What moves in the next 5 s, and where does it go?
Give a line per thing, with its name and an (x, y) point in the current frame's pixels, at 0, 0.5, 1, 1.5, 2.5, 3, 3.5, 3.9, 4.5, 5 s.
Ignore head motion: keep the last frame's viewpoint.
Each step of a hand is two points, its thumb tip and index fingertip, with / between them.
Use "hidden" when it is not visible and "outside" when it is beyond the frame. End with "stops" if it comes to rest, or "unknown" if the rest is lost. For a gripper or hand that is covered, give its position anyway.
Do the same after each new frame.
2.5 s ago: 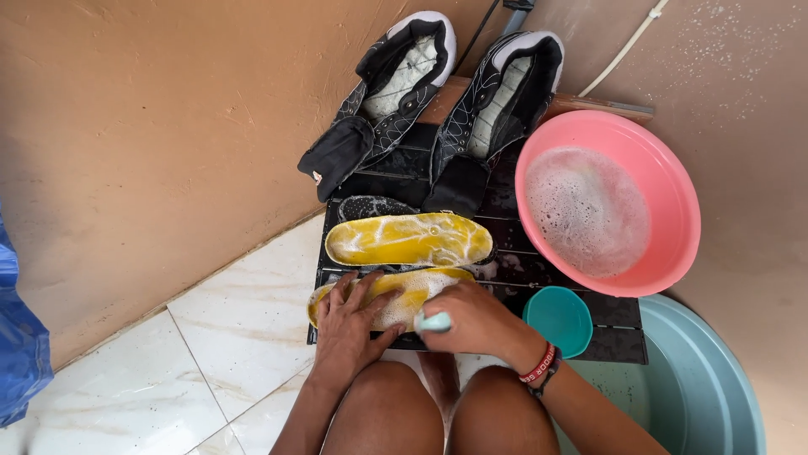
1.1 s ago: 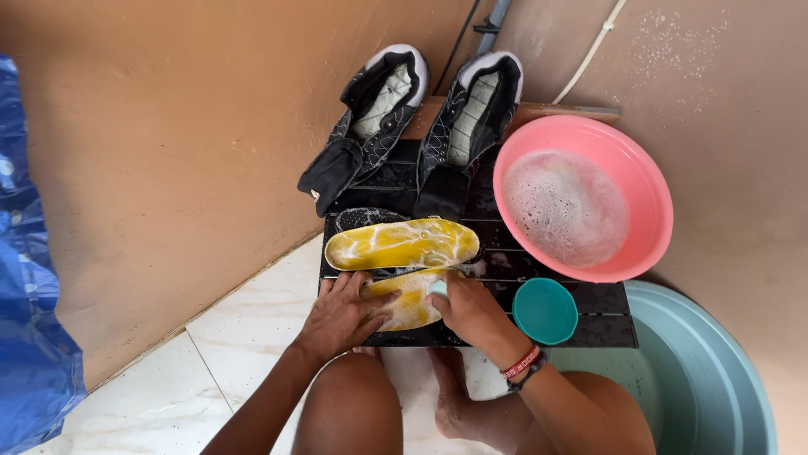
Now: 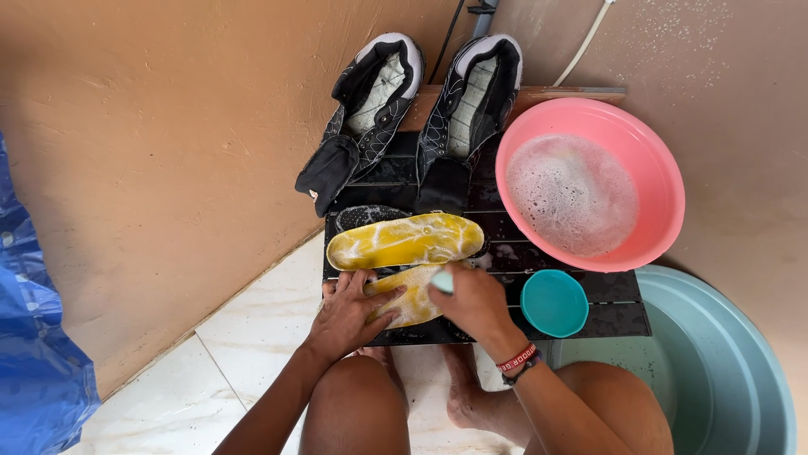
mint green scrub brush: (443, 281) (427, 298) (443, 279) (433, 288) (440, 291) (425, 335) (460, 281) (438, 289) stops
left hand: (395, 316)/(399, 297) (394, 317)/(401, 296) (394, 315)/(400, 296) (394, 317)/(401, 298) (397, 328)/(402, 300) (399, 333)/(400, 302) (398, 331)/(401, 300) (396, 331)/(401, 300) (394, 333)/(402, 299) (390, 335)/(403, 300)
right hand: (428, 288)/(438, 283) (410, 307)/(429, 304) (436, 285)/(445, 287) (416, 296)/(421, 297) (424, 303)/(438, 294) (406, 349)/(425, 349) (451, 288)/(465, 291) (428, 304)/(442, 297) (415, 297)/(433, 293) (423, 299)/(438, 291)

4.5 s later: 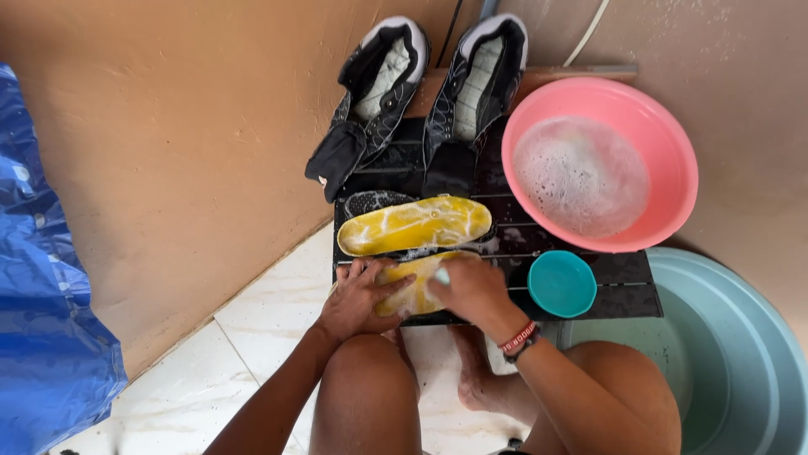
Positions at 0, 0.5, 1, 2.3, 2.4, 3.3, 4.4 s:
mint green scrub brush: (442, 276) (446, 274) (445, 281) (468, 261) (471, 260) (476, 291) (441, 267)
left hand: (405, 315)/(412, 282) (401, 316)/(413, 283) (402, 316)/(411, 285) (382, 314)/(412, 304) (385, 309)/(415, 303) (457, 320)/(435, 293) (473, 316)/(417, 263)
right hand: (424, 278)/(442, 276) (432, 280)/(448, 274) (429, 287)/(446, 285) (456, 263)/(482, 272) (459, 265)/(482, 271) (482, 304)/(502, 291) (433, 273)/(457, 273)

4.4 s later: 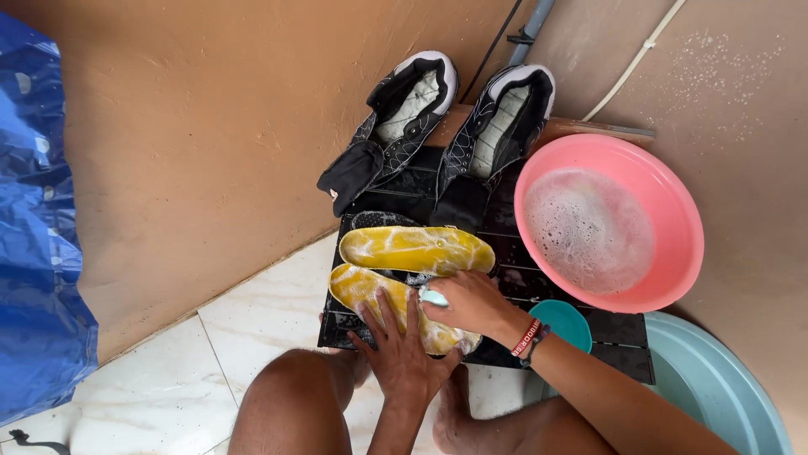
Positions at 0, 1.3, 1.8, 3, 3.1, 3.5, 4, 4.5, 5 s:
mint green scrub brush: (433, 298) (466, 350) (482, 317) (461, 342) (472, 303) (463, 318) (474, 344) (462, 341) (460, 326)
left hand: (458, 352)/(409, 291) (430, 333)/(412, 291) stops
right hand: (424, 303)/(448, 307) (469, 358)/(491, 353) (480, 325)/(502, 322) (461, 357)/(477, 349) (468, 312)/(492, 309) (459, 329)/(478, 332) (475, 358)/(496, 354) (460, 355)/(479, 354) (457, 334)/(473, 336)

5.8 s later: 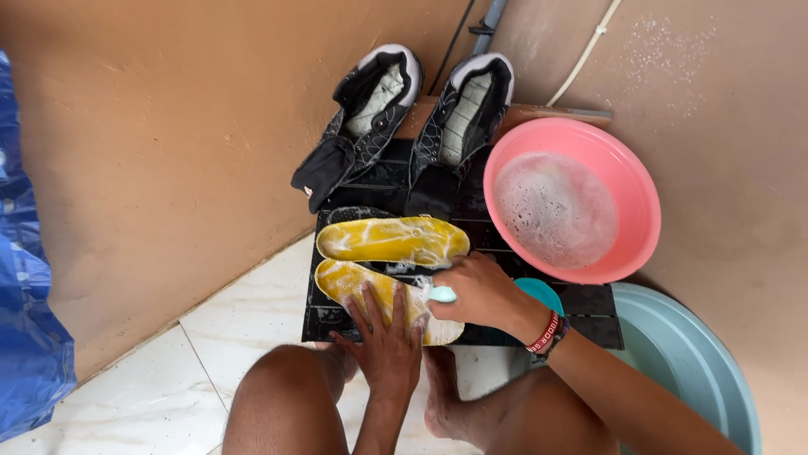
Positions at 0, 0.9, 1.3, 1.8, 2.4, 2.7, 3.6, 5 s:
yellow insole: (389, 300) (411, 332) (421, 333) (417, 332) (422, 328) (420, 334) (419, 328) (417, 322)
mint green scrub brush: (441, 294) (400, 325) (354, 329) (338, 304) (353, 322) (343, 312) (350, 315) (405, 242)
left hand: (422, 325)/(400, 286) (471, 371)/(446, 327) (460, 360)/(440, 333) (460, 360)/(444, 333) (458, 358)/(440, 322) (459, 360)/(441, 333) (459, 360)/(440, 321) (450, 364)/(451, 333)
right hand: (434, 302)/(463, 300) (391, 331)/(415, 332) (364, 339)/(377, 332) (339, 314)/(361, 307) (370, 338)/(384, 320) (352, 319)/(368, 311) (366, 335)/(375, 320) (395, 246)/(431, 255)

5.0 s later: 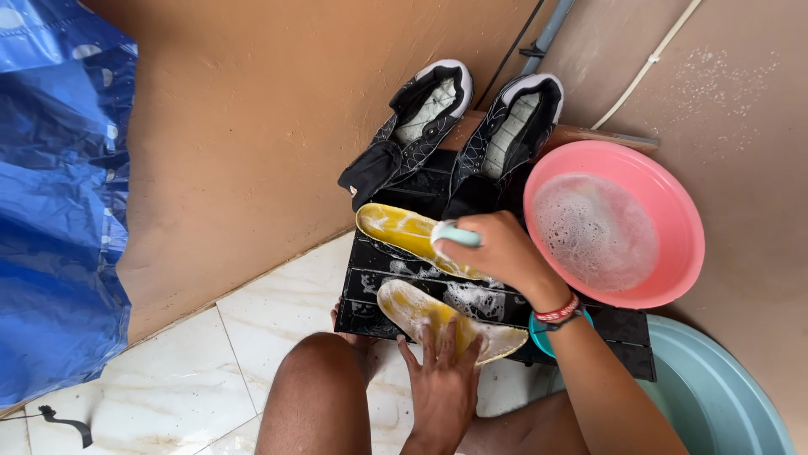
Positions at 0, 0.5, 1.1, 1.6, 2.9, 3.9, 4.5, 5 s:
yellow insole: (447, 322) (425, 290) (402, 283) (396, 252) (371, 285) (382, 284) (410, 286) (401, 303)
yellow insole: (422, 239) (422, 239) (422, 239) (422, 239) (427, 228) (476, 280) (446, 299) (428, 308)
mint green scrub brush: (456, 236) (542, 257) (487, 309) (494, 314) (503, 311) (503, 311) (503, 311) (492, 312)
left hand: (476, 366)/(481, 336) (391, 276)/(389, 263) (368, 285)/(357, 270) (368, 239)/(342, 226) (305, 239)/(342, 237) (332, 222)/(399, 206) (451, 262)/(448, 263) (426, 265)/(411, 265)
right hand: (437, 244)/(470, 257) (516, 227)/(520, 251) (467, 293)/(485, 306) (478, 316)/(496, 312) (491, 240)/(487, 234) (524, 205)/(521, 192) (477, 217)/(477, 202) (482, 312)/(484, 298)

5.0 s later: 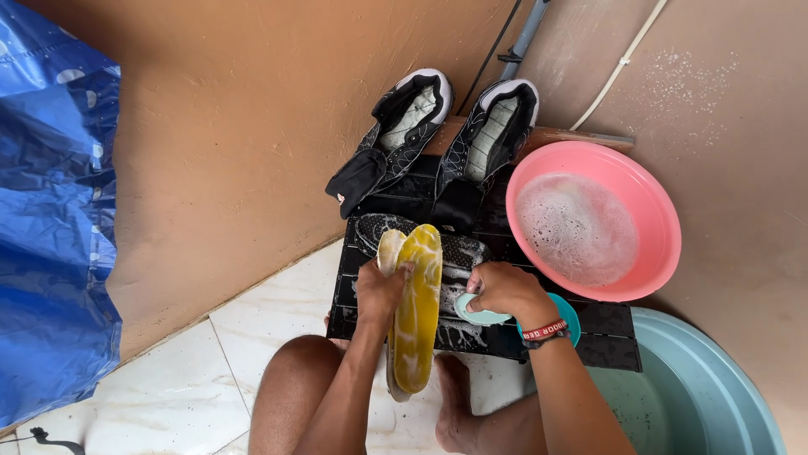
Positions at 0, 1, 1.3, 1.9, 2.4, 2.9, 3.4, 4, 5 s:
yellow insole: (391, 303) (393, 255) (393, 255) (411, 269) (380, 246) (362, 231) (363, 235) (319, 233) (398, 240)
yellow insole: (418, 307) (426, 294) (427, 295) (433, 319) (402, 270) (405, 264) (411, 271) (370, 239) (434, 262)
mint green scrub brush: (480, 308) (427, 261) (437, 246) (456, 225) (457, 271) (471, 289) stops
black patterned insole: (444, 248) (444, 248) (444, 248) (444, 248) (444, 248) (444, 248) (429, 241) (410, 233) (453, 250)
left hand: (414, 265)/(399, 266) (404, 252)/(407, 243) (404, 252)/(408, 243) (423, 270)/(433, 259) (383, 254)/(389, 218) (384, 232)/(372, 205) (408, 227)/(393, 211) (346, 235)/(330, 211) (412, 237)/(404, 213)
right hand: (470, 309)/(472, 295) (415, 251)/(413, 261) (428, 247)/(427, 257) (447, 222)/(442, 233) (447, 267)/(455, 280) (451, 241)/(445, 232) (432, 249)/(430, 240) (454, 256)/(454, 235) (579, 331)/(571, 331)

